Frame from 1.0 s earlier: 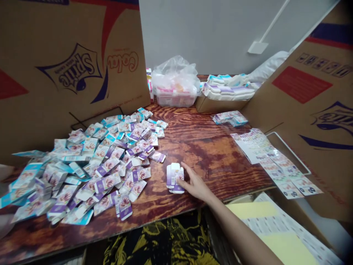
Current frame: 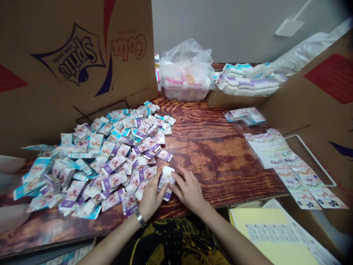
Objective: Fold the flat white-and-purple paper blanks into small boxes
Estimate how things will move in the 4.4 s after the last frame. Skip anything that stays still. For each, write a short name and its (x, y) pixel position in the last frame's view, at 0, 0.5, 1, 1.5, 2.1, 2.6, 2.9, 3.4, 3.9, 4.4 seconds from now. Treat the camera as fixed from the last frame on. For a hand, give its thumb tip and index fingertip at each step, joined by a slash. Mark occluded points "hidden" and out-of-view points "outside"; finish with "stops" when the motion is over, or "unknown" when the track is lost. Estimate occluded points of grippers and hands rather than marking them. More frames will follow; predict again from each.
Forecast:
stack of flat white-and-purple blanks: (167, 182) (166, 183) (169, 184) (166, 193) stops
white-and-purple paper box blank: hidden hidden (170, 177) (171, 175) (167, 173) (168, 173) (166, 173) (142, 152) hidden hidden
left hand: (166, 184)/(164, 170) (168, 187)/(166, 172) (167, 185)/(167, 172) (172, 186)/(167, 170) (168, 179)/(165, 164) (169, 181)/(168, 169) (166, 178)/(163, 160) (150, 157)/(136, 138) (170, 183)/(173, 173) (166, 181)/(170, 170)
right hand: (173, 186)/(171, 174) (174, 178)/(173, 179) (177, 183)/(174, 176) (175, 178)/(173, 179) (175, 179)/(169, 175) (176, 170)/(170, 164) (172, 171)/(166, 168) (182, 172)/(178, 165) (176, 188)/(179, 182) (176, 185)/(179, 185)

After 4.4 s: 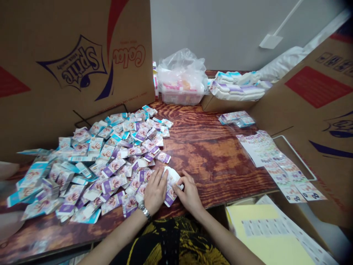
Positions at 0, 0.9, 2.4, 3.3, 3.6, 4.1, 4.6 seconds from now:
white-and-purple paper box blank: (172, 180) (168, 165) (163, 164) (162, 170) stops
left hand: (165, 182)/(169, 171) (164, 177)/(164, 161) (164, 174)/(164, 160) (163, 174)/(157, 155) (163, 172)/(155, 152) (163, 176)/(160, 152) (165, 176)/(162, 153)
right hand: (175, 186)/(177, 186) (169, 170)/(169, 172) (171, 172)/(166, 168) (169, 171)/(160, 164) (171, 170)/(166, 158) (168, 172)/(162, 165) (171, 169)/(165, 166)

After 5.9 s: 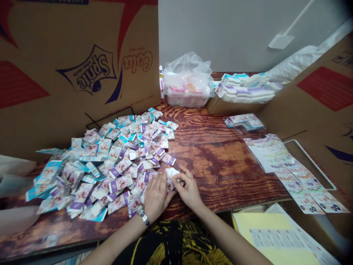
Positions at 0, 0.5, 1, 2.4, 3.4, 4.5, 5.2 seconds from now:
white-and-purple paper box blank: hidden (179, 200) (179, 200) (194, 178) (171, 174) (168, 176) hidden
left hand: (173, 189)/(168, 171) (167, 181)/(166, 167) (168, 181)/(166, 163) (176, 184)/(169, 164) (169, 180)/(167, 166) (168, 179)/(167, 160) (175, 194)/(175, 176)
right hand: (174, 180)/(173, 180) (175, 179)/(169, 173) (174, 173)/(168, 169) (202, 180)/(202, 180) (177, 181)/(173, 176) (175, 181)/(166, 168) (179, 179)/(180, 175)

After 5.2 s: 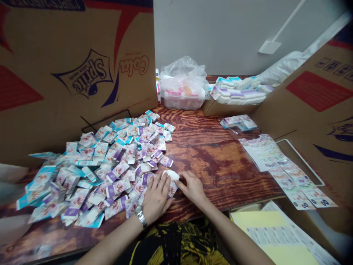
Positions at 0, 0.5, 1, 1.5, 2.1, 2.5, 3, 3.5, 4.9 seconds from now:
white-and-purple paper box blank: (172, 179) (172, 180) (168, 178) (169, 178) (168, 179) (131, 157) hidden hidden hidden
white-and-purple paper box blank: hidden hidden (179, 209) (179, 209) (179, 209) (179, 209) (183, 197) (170, 183) (166, 171)
left hand: (173, 196)/(173, 178) (174, 195)/(169, 174) (166, 184)/(166, 172) (167, 184)/(168, 173) (167, 183)/(165, 165) (139, 161)/(128, 143) (156, 177)/(153, 159) (167, 180)/(171, 171) (163, 178)/(162, 162)
right hand: (177, 180)/(178, 177) (177, 174)/(178, 178) (175, 172)/(176, 175) (176, 178)/(170, 172) (172, 179)/(165, 172) (183, 189)/(182, 188) (186, 197)/(182, 197) (174, 176)/(169, 172) (173, 180)/(168, 172)

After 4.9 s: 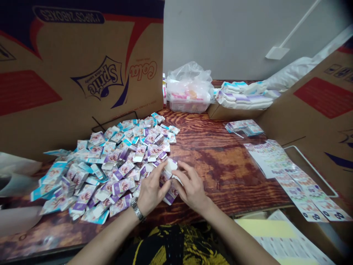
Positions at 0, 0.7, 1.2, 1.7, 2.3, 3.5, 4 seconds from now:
white-and-purple paper box blank: (170, 172) (170, 175) (145, 155) hidden hidden hidden hidden
white-and-purple paper box blank: hidden hidden (172, 185) (175, 182) (174, 179) (171, 177) (167, 176)
left hand: (167, 179)/(166, 163) (168, 182)/(167, 164) (149, 163)/(141, 145) (177, 197)/(176, 181) (173, 188)/(170, 169) (168, 184)/(171, 172) (167, 182)/(167, 164)
right hand: (176, 181)/(172, 172) (176, 173)/(170, 171) (185, 174)/(181, 165) (181, 179)/(181, 180) (179, 175)/(181, 180) (178, 173)/(173, 171) (174, 182)/(165, 173)

